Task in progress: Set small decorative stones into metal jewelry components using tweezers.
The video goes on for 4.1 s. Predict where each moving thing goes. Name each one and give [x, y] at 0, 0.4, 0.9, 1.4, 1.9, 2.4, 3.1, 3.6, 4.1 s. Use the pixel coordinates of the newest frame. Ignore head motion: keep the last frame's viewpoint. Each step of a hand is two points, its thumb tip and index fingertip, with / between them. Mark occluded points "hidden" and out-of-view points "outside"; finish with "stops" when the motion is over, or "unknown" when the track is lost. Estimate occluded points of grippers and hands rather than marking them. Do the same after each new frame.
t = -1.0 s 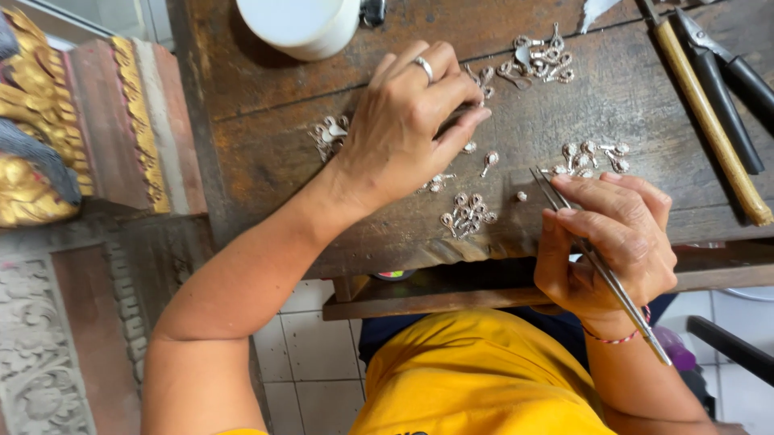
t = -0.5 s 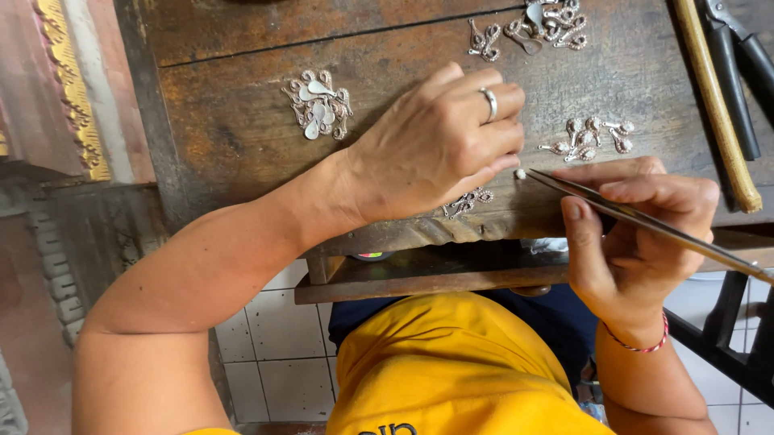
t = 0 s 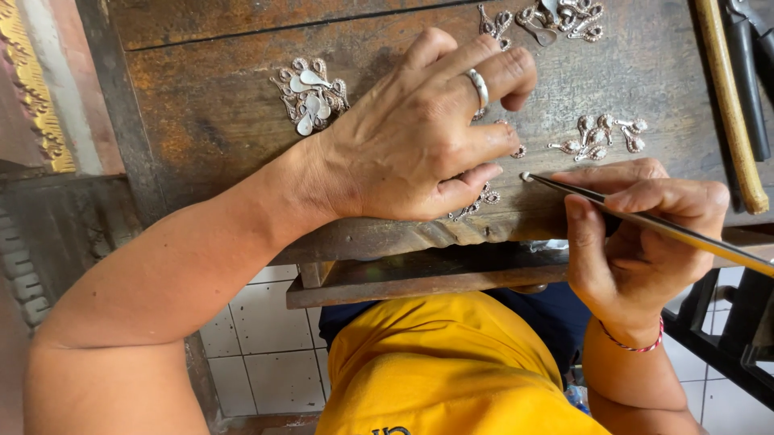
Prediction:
long metal tweezers: [653, 224] [655, 213] [657, 214] [646, 223] [647, 198] [648, 238] [654, 205] [658, 175] [652, 196]
small white stone: [526, 176] [525, 159] [525, 159] [525, 161] [522, 164] [521, 161] [517, 166] hidden hidden
silver teardrop setting with stem: [516, 151] [522, 160] [523, 160] [522, 164] [522, 165] [521, 164] [518, 169] [521, 150] [525, 131]
left hand: [494, 171]/[488, 150] [502, 174]/[485, 154] [497, 175]/[483, 156] [488, 175]/[482, 160] [486, 178]/[479, 161] [491, 172]/[476, 164] [487, 155]/[469, 153] [526, 153]/[508, 111] [525, 178]/[480, 153]
right hand: [579, 187]/[625, 209] [582, 173]/[634, 194] [582, 179]/[636, 198] [564, 176]/[610, 198] [589, 164]/[569, 191] [558, 191]/[607, 198] [581, 179]/[624, 189] [596, 148]/[646, 158] [579, 159]/[629, 168]

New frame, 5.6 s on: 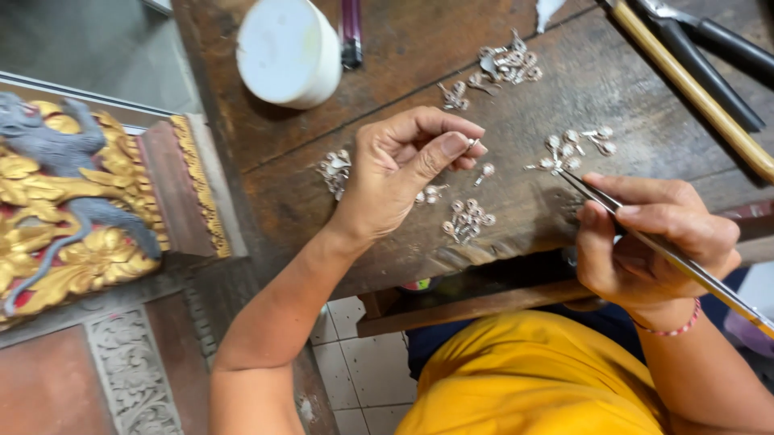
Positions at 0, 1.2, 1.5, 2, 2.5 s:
long metal tweezers: [665, 251] [657, 256] [651, 255] [644, 249] [646, 248]
silver teardrop setting with stem: [475, 144] [511, 165] stops
silver teardrop setting with stem: [485, 173] hidden hidden [472, 146] [456, 141]
left hand: [465, 147]/[479, 136] [498, 167]/[498, 148] [492, 169]/[493, 158] [466, 146]/[481, 135] [446, 132]/[467, 120]
right hand: [591, 204]/[633, 211] [579, 202]/[609, 212] [577, 201]/[607, 211] [571, 197]/[596, 208] [573, 195]/[599, 203]

